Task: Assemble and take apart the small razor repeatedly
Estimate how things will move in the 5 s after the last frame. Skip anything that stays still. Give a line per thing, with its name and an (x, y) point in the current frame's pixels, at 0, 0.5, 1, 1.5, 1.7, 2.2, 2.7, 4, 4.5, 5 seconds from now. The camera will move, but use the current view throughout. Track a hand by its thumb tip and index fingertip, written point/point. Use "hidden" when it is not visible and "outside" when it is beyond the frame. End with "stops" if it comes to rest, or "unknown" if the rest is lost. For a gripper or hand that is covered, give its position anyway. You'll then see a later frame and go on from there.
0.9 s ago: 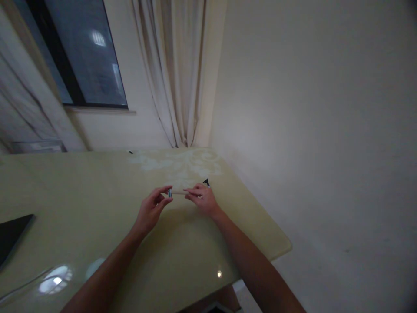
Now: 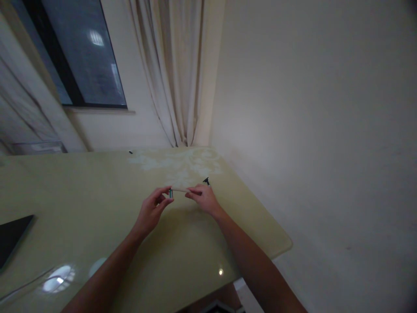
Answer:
small green razor cartridge: (171, 194) (170, 194) (171, 195) (172, 196) (170, 193) (171, 193) (169, 193) (203, 191) (196, 194) (198, 192)
white toothbrush with dark bristles: (186, 191) (186, 192) (187, 195) (186, 195) (185, 198) (186, 199) (184, 199) (217, 182) (220, 186) (220, 185)
left hand: (172, 198)/(172, 188) (172, 198)/(172, 188) (172, 199)/(173, 189) (173, 199)/(174, 189) (172, 198)/(173, 188) (173, 199)/(173, 189) (172, 199)/(172, 189) (206, 185)/(203, 198) (199, 196)/(197, 188) (199, 195)/(197, 189)
right hand: (184, 198)/(183, 194) (184, 198)/(183, 195) (185, 198)/(184, 197) (185, 200)/(183, 199) (184, 204)/(182, 201) (185, 203)/(183, 201) (183, 202)/(182, 201) (216, 182)/(215, 187) (222, 188)/(219, 182) (220, 186)/(218, 183)

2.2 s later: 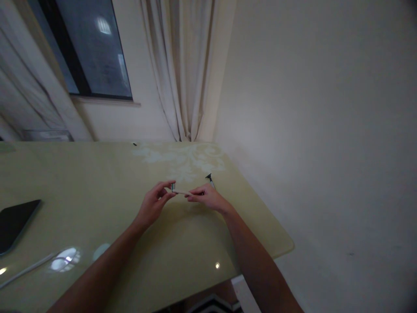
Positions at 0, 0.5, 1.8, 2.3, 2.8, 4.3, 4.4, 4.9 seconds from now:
silver and black razor handle: (212, 183) (212, 183) (212, 183) (212, 183) (212, 183) (153, 182) (149, 184) (149, 189)
small green razor cartridge: (173, 187) (172, 186) (209, 187) (201, 189) (202, 187) (139, 188) stops
small green razor cartridge: (208, 176) (208, 176) (208, 176) (208, 176) (208, 176) (153, 176) (149, 178) (148, 178)
white toothbrush with dark bristles: (188, 194) (186, 194) (220, 178) (222, 182) (222, 181) (224, 186) (224, 186) (203, 185)
left hand: (175, 192)/(176, 183) (174, 192)/(174, 183) (208, 181)/(205, 194) (200, 191)/(199, 184) (200, 191)/(199, 185) (141, 191)/(141, 186) stops
right hand: (186, 197)/(185, 196) (185, 197)/(184, 195) (218, 178)/(217, 183) (224, 184)/(221, 179) (222, 183)/(220, 180) (155, 185)/(155, 181) (149, 186)/(150, 182) (212, 180)/(212, 177)

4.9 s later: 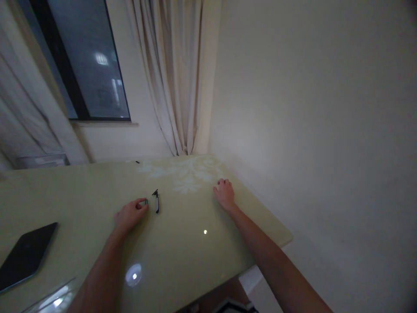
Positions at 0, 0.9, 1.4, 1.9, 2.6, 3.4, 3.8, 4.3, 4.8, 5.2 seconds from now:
silver and black razor handle: (157, 203) (157, 203) (157, 203) (156, 200) (165, 190) (193, 209) (190, 208) (197, 200) (220, 186) (220, 187)
small green razor cartridge: (154, 192) (154, 192) (154, 192) (155, 193) (165, 177) (184, 201) (184, 204) (182, 199) (210, 191) (212, 191)
white toothbrush with dark bristles: (207, 194) (168, 197) (167, 199) (168, 204) (170, 200) (173, 193) stops
left hand: (146, 204)/(145, 200) (147, 204)/(143, 203) (144, 201)/(139, 199) (157, 204)/(153, 212) (167, 201)/(164, 209) (182, 204)/(181, 195) (183, 212)/(182, 201) (182, 205)/(179, 197) (209, 195)/(207, 190) (190, 201)/(188, 193)
right hand: (214, 189)/(214, 185) (168, 202)/(166, 197) (167, 206)/(166, 202) (166, 201)/(166, 200) (192, 190)/(188, 199) (187, 201)/(186, 212) (188, 204)/(189, 215) (195, 190)/(192, 202) (223, 174)/(217, 183) (223, 175)/(218, 183)

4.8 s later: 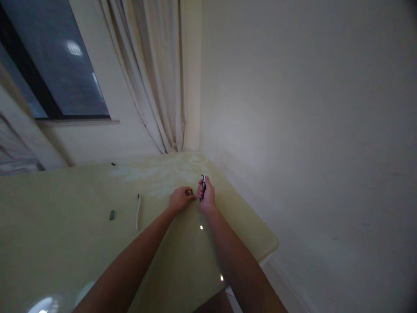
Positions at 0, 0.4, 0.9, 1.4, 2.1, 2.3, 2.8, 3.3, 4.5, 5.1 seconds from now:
silver and black razor handle: (203, 187) (203, 188) (191, 195) (170, 205) (165, 207) (159, 208) (156, 213) stops
small green razor cartridge: (112, 215) (112, 215) (114, 214) (152, 212) (152, 213) (145, 208) (148, 211) (148, 212) (149, 211) (151, 214)
left hand: (194, 196)/(192, 191) (171, 205)/(170, 195) (116, 215)/(114, 210) (160, 214)/(161, 205) (157, 217)/(158, 205) (151, 212)/(153, 201) (155, 216)/(157, 204) (155, 216)/(157, 204) (154, 217)/(156, 204) (157, 220)/(158, 208)
right hand: (206, 173)/(200, 183) (206, 174)/(201, 183) (191, 180)/(187, 191) (161, 207)/(160, 214) (160, 206)/(159, 216) (162, 206)/(156, 218) (159, 211)/(161, 226) (158, 212)/(164, 226) (156, 213)/(166, 224) (156, 215)/(167, 225)

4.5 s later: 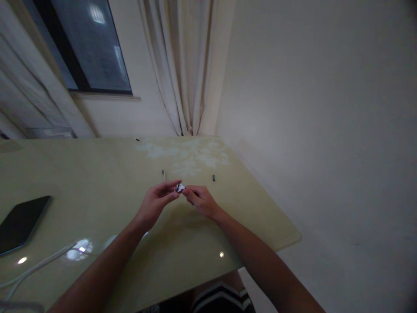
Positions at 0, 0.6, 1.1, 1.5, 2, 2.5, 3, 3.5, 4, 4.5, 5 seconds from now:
silver and black razor handle: (185, 190) (185, 190) (188, 191) (188, 192) (208, 173) (223, 172) (223, 180) stops
small green razor cartridge: (178, 187) (179, 190) (176, 189) (175, 189) (196, 168) (217, 170) stops
small green razor cartridge: (214, 177) (214, 177) (214, 177) (214, 177) (214, 177) (214, 177) (212, 177) (198, 189) (187, 191) (192, 195) (175, 181)
white toothbrush with dark bristles: (164, 177) (164, 177) (164, 177) (164, 177) (164, 181) (165, 182) (231, 163) (213, 166) (192, 179) (195, 181) (191, 185)
left hand: (180, 193)/(180, 182) (182, 196)/(181, 186) (179, 194)/(177, 185) (178, 195)/(177, 185) (170, 185)/(164, 188) (164, 189)/(160, 198) (212, 178)/(210, 177) (202, 191)/(197, 188) (193, 195)/(184, 187) (194, 198)/(192, 187) (178, 184)/(173, 176)
right hand: (183, 190)/(189, 201) (182, 192)/(189, 202) (180, 191)/(186, 202) (180, 192)/(181, 200) (200, 172)/(199, 173) (217, 170)/(219, 175) (224, 160)/(219, 171) (206, 170)/(206, 175) (187, 188)/(189, 193) (188, 190)/(190, 193) (192, 183)/(189, 188)

